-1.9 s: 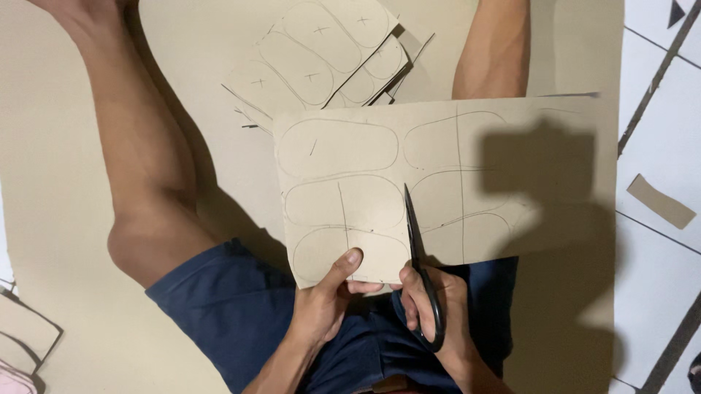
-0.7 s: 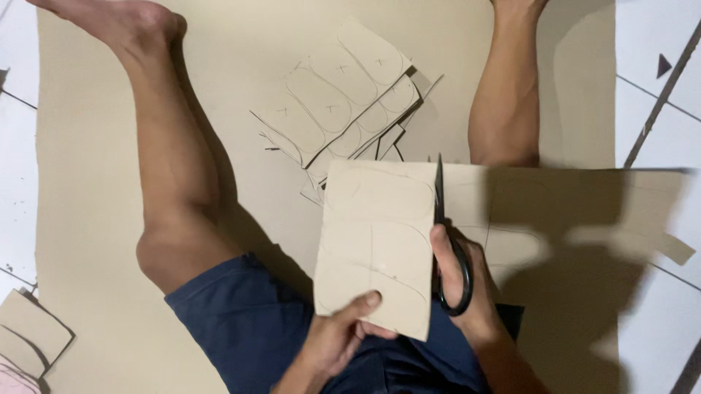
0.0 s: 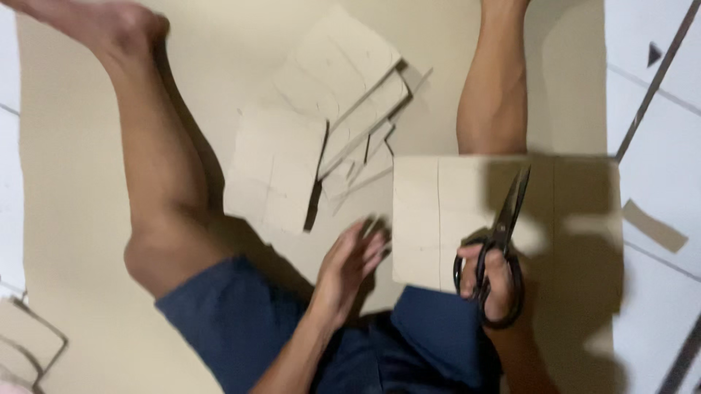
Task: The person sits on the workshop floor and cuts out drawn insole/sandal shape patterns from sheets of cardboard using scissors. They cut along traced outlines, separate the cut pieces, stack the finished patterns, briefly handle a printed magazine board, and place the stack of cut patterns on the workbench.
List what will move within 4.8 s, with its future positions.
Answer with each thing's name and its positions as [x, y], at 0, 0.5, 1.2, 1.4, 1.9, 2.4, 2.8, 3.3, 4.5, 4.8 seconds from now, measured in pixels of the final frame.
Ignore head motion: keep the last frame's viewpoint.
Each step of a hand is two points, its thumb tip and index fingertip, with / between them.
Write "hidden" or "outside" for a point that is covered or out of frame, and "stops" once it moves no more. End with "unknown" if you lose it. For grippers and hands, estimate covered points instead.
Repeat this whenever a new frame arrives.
black scissors: [501, 243] [463, 289] [433, 289] [431, 297] [435, 291] [435, 291] [446, 286] [478, 284] [560, 206] [374, 217]
cardboard piece with three traced outlines: [444, 224] [320, 135] [289, 177] [293, 185] [338, 230] [339, 232] [360, 248] [398, 267] [296, 173] hidden
cardboard sheet with traced outlines and grey edge: [559, 232] [509, 66] [471, 118] [468, 133] [508, 195] [496, 191] [512, 204] [548, 226] [491, 175] [296, 191]
left hand: [350, 233]/[366, 223] [331, 194]/[329, 164] [302, 229]/[294, 191] [302, 237]/[297, 200] [328, 264]/[331, 235] [333, 265]/[338, 235] [349, 277]/[357, 250] [383, 291]/[393, 265] [266, 181]/[226, 154] [238, 160]/[231, 163]
right hand: [497, 248]/[462, 254] [470, 308]/[432, 291] [415, 310]/[410, 288] [415, 315]/[419, 307] [436, 303]/[424, 314] [421, 303]/[427, 318] [430, 296]/[436, 309] [463, 287]/[461, 302] [543, 212]/[548, 214] [359, 220]/[372, 219]

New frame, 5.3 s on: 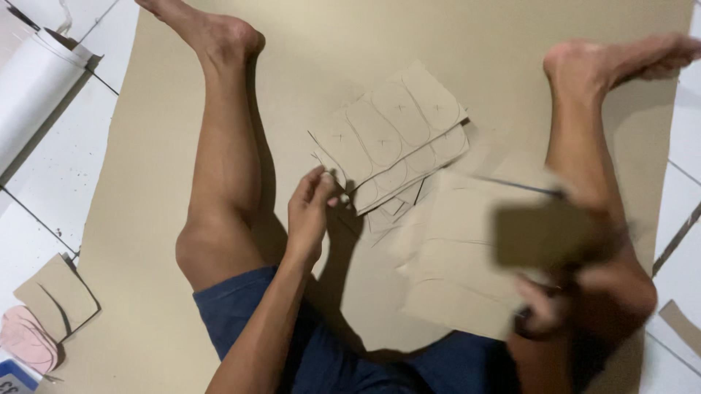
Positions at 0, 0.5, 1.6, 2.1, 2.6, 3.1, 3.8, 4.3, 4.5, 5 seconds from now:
black scissors: [561, 287] [590, 279] [583, 276] [576, 269] [560, 268] [549, 264] [553, 266] [500, 242] [433, 220] [434, 252]
cardboard sheet with traced outlines and grey edge: [482, 254] [514, 242] [504, 240] [492, 242] [485, 245] [474, 243] [481, 241] [446, 191] [394, 174] hidden
stack of cross-marked cardboard sheets: [386, 131] [401, 105] [337, 84] [346, 159] [293, 146] [254, 166] [344, 162] [201, 125] [179, 115] [355, 126]
left hand: [334, 181]/[332, 171] [354, 120]/[349, 123] [276, 117]/[288, 102] [279, 173]/[295, 163] [263, 183]/[294, 175] [274, 195]/[297, 184] [265, 184]/[293, 170] [175, 194]/[199, 162] [155, 187]/[179, 156] [293, 110]/[299, 115]
right hand: [517, 289]/[524, 276] [546, 286]/[544, 270] [539, 266]/[561, 268] [536, 267]/[552, 274] [527, 267]/[536, 271] [516, 265]/[522, 265] [522, 266]/[533, 267] [469, 232]/[477, 238] [415, 199]/[422, 212] [409, 255]/[414, 249]

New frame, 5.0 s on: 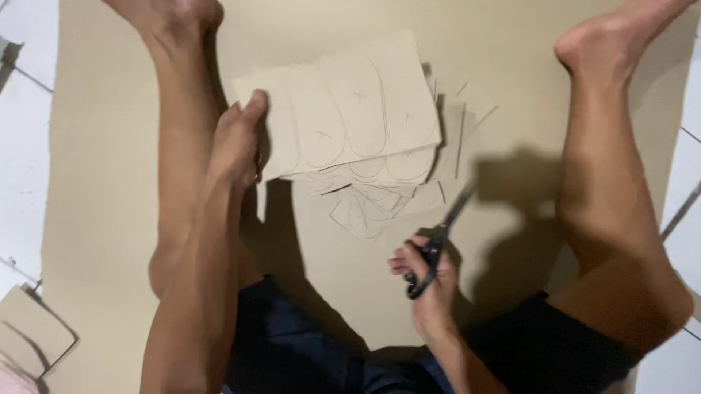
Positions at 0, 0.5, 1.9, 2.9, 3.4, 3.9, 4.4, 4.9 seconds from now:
black scissors: [437, 241] [479, 223] [273, 370] outside outside outside hidden hidden
stack of cross-marked cardboard sheets: [340, 107] [373, 136] [183, 199] outside outside outside hidden hidden
small cardboard insole patterns: [35, 328] [35, 328] [35, 328] [32, 269] outside hidden hidden hidden
left hand: [266, 95]/[274, 98] [340, 152]/[321, 152] [218, 353]/[213, 315] outside outside outside unknown
right hand: [410, 247]/[414, 238] [453, 222]/[458, 217] outside/[318, 351] [7, 304]/outside outside outside unknown

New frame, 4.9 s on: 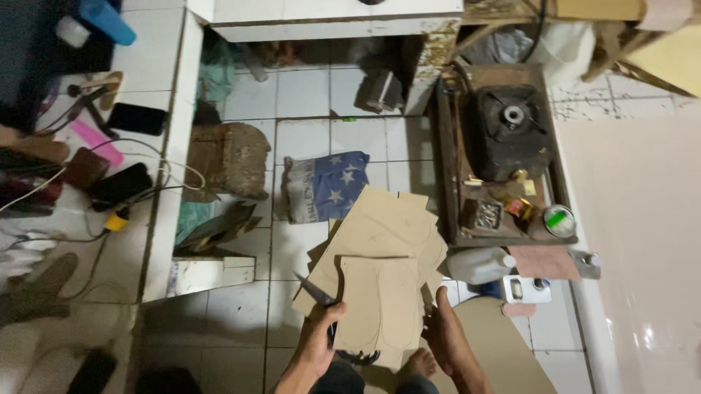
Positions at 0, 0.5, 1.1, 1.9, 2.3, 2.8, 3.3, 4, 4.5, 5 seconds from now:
black scissors: [326, 303] [291, 166] [263, 18] [249, 27] hidden hidden hidden hidden [267, 20] [267, 20]
stack of cross-marked cardboard sheets: [372, 257] [322, 128] outside [278, 23] [286, 28] stops
small cardboard insole patterns: [378, 304] [316, 131] outside outside outside outside outside outside hidden hidden
round black disc: hidden outside outside [378, 3] [382, 26] [491, 73] [514, 69] [510, 83] stops
blue star-patterned cushion: [325, 186] [325, 186] [325, 186] [325, 186] [325, 186] [325, 186] [325, 186] [325, 186] [325, 186] [326, 213]
left hand: [339, 309]/[346, 300] [302, 167]/[309, 164] [273, 14]/[281, 20] [262, 33]/[249, 32] [301, 10]/outside [395, 40]/[391, 14] [394, 76]/[379, 38] [385, 71]/[378, 65] [291, 182]/[290, 175] [224, 179]/[233, 179]
right hand: [443, 290]/[418, 290] [358, 158]/[365, 158] outside/[319, 11] [353, 8]/outside [358, 21]/outside [472, 51]/[525, 40] [500, 41]/[549, 39] [471, 56]/[479, 60] [331, 168]/[350, 148] [317, 163]/[324, 174]

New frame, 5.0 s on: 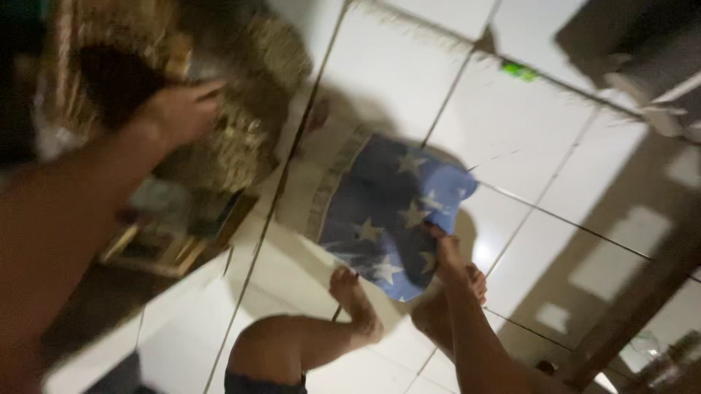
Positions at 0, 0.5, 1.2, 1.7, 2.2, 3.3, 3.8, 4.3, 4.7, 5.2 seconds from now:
blue star-patterned cushion: [378, 213] [555, 243] [571, 390] [393, 227] [370, 231] [346, 296] stops
worn woven stool: [181, 93] [202, 86] [440, 249] hidden hidden hidden [401, 377] stops
left hand: [178, 131]/[207, 126] [268, 118]/[275, 110] [520, 299]/[484, 277] [356, 241]/[324, 192] [334, 239]/[334, 223] [548, 269]/[522, 254] outside outside outside outside
right hand: [406, 197]/[409, 204] [585, 340]/[581, 318] outside [421, 358]/[428, 343] [473, 272]/[457, 291] outside outside outside/[158, 384] [137, 267]/[150, 250] [110, 291]/[144, 277]

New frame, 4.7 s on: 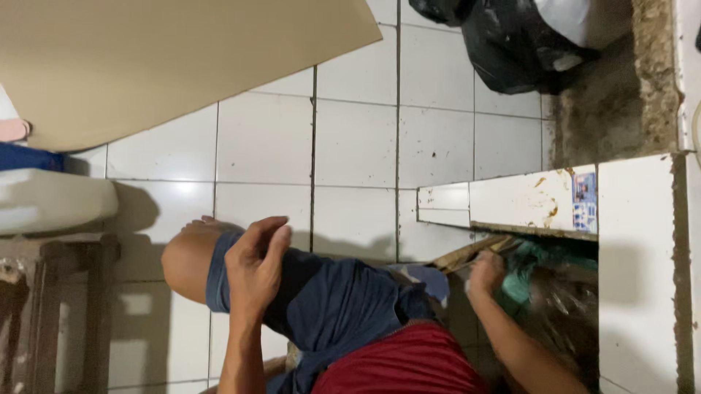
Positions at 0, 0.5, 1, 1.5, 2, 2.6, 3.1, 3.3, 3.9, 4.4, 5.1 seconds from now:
folding wooden table with printed top: [473, 254] [476, 248] [447, 230] [287, 190] [149, 391] [244, 326] [255, 230] [232, 209] [228, 218] [199, 210] [167, 285]
left hand: [279, 230]/[281, 221] [258, 245]/[257, 237] [212, 268]/[221, 260] [102, 320]/[93, 305] outside [106, 327]/[153, 289] [37, 221]/[86, 232] outside/[9, 237] [52, 211]/[78, 220] [164, 296]/[142, 309] [152, 387]/outside
right hand: [486, 244]/[481, 254] [501, 225]/[480, 226] [500, 225]/[476, 217] [311, 176]/[301, 182] outside [124, 302]/[137, 290] [278, 73]/[270, 88] [297, 42]/[298, 65] [249, 88]/[251, 115] [275, 157]/[253, 161] [196, 334]/[204, 335]

